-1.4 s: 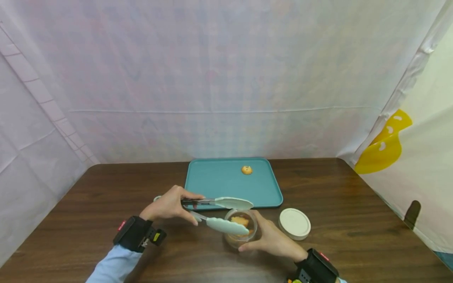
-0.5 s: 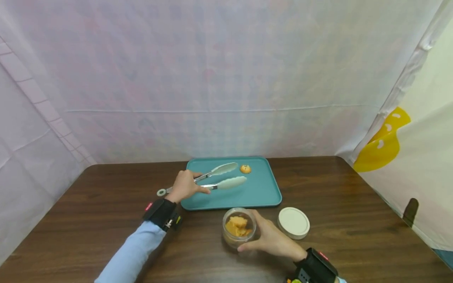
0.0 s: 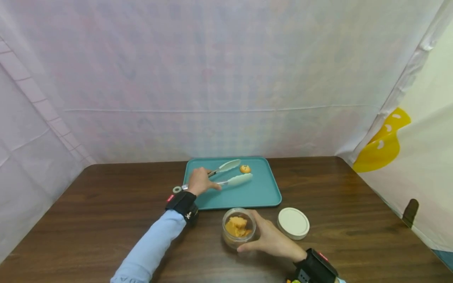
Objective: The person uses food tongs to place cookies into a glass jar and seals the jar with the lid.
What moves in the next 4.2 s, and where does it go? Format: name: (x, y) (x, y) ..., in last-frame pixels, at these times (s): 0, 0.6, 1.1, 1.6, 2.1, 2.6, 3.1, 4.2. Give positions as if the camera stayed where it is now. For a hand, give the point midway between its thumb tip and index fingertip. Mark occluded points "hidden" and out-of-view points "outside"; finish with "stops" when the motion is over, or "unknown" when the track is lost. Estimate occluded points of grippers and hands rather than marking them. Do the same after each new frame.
metal tongs with mint green tips: (216, 179) (220, 178) (220, 177) (220, 177) (219, 176) (212, 177) (203, 179) (193, 193)
small golden cookie: (245, 168) (245, 168) (245, 168) (244, 167) (244, 166) (239, 166) (234, 170) (237, 190)
left hand: (216, 182) (219, 184) (220, 183) (219, 183) (219, 181) (212, 179) (204, 181) (191, 193)

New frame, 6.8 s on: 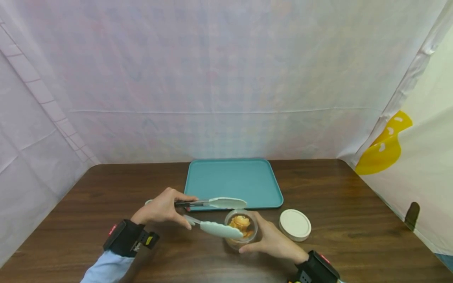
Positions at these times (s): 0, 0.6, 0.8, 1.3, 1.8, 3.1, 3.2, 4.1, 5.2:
metal tongs with mint green tips: (197, 212) (174, 204) (160, 201) (127, 209) (118, 216) (118, 220) stops
left hand: (194, 212) (175, 204) (162, 201) (129, 206) (119, 214) (129, 209) (146, 201) (237, 227) (239, 230)
right hand: (239, 228) (239, 229) (239, 228) (239, 228) (239, 229) (239, 229) (239, 229) (239, 228) (284, 221)

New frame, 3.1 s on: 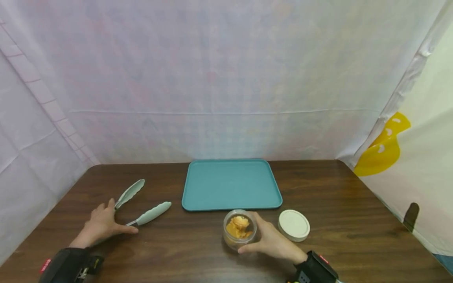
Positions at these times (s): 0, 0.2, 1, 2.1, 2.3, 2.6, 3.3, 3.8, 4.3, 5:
round white jar lid: (294, 225) (294, 225) (294, 225) (292, 223) (292, 223) (292, 222) (263, 215) (240, 223) stops
left hand: (128, 209) (145, 201) (236, 227) stops
right hand: (238, 229) (238, 229) (238, 228) (283, 222) (283, 222) (284, 221) (255, 212) (231, 221) (230, 225) (230, 226)

